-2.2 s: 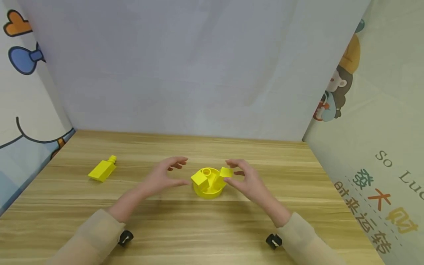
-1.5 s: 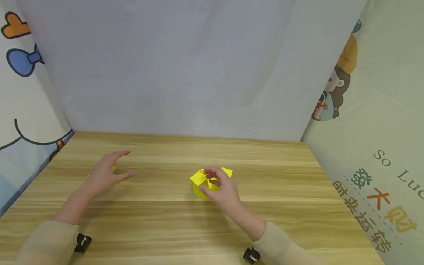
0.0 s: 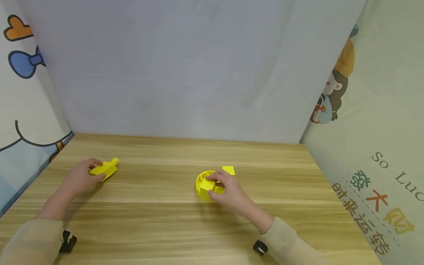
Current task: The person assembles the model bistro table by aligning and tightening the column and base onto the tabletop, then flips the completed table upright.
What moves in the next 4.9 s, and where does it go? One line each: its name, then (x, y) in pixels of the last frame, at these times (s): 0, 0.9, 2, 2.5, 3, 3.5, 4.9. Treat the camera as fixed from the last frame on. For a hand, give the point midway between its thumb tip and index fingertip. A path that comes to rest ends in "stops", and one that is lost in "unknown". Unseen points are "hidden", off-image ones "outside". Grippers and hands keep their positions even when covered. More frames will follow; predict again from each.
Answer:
yellow square leg with threaded tip: (105, 169) (121, 163) (158, 157) (182, 161) (197, 167) (203, 172) (206, 175)
left hand: (108, 167) (122, 158) (155, 151) (181, 155) (198, 160) (205, 165) (207, 168)
right hand: (205, 183) (216, 184) (221, 180) (216, 181) (218, 178) (220, 174) (221, 174)

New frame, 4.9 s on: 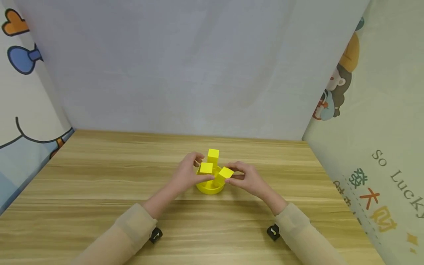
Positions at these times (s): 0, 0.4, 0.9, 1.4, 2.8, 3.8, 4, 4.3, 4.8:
left hand: (207, 165) (207, 167) (205, 170) (196, 165) (198, 165) (199, 164) (200, 164) (200, 163) (205, 163)

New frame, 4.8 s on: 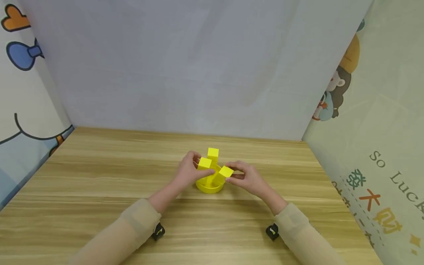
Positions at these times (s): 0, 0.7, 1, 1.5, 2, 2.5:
left hand: (205, 162) (204, 166) (201, 166) (205, 166) (202, 170) (197, 168)

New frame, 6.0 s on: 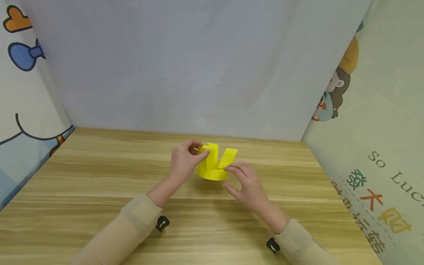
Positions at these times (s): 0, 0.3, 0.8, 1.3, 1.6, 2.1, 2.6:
yellow square leg with threaded tip: (211, 156) (209, 154) (208, 156) (208, 147) (210, 142) (206, 143) hidden
left hand: (205, 149) (202, 145) (201, 146) (200, 162) (199, 170) (197, 168) (193, 166)
right hand: (221, 174) (217, 172) (217, 171) (223, 166) (225, 162) (223, 158) (216, 165)

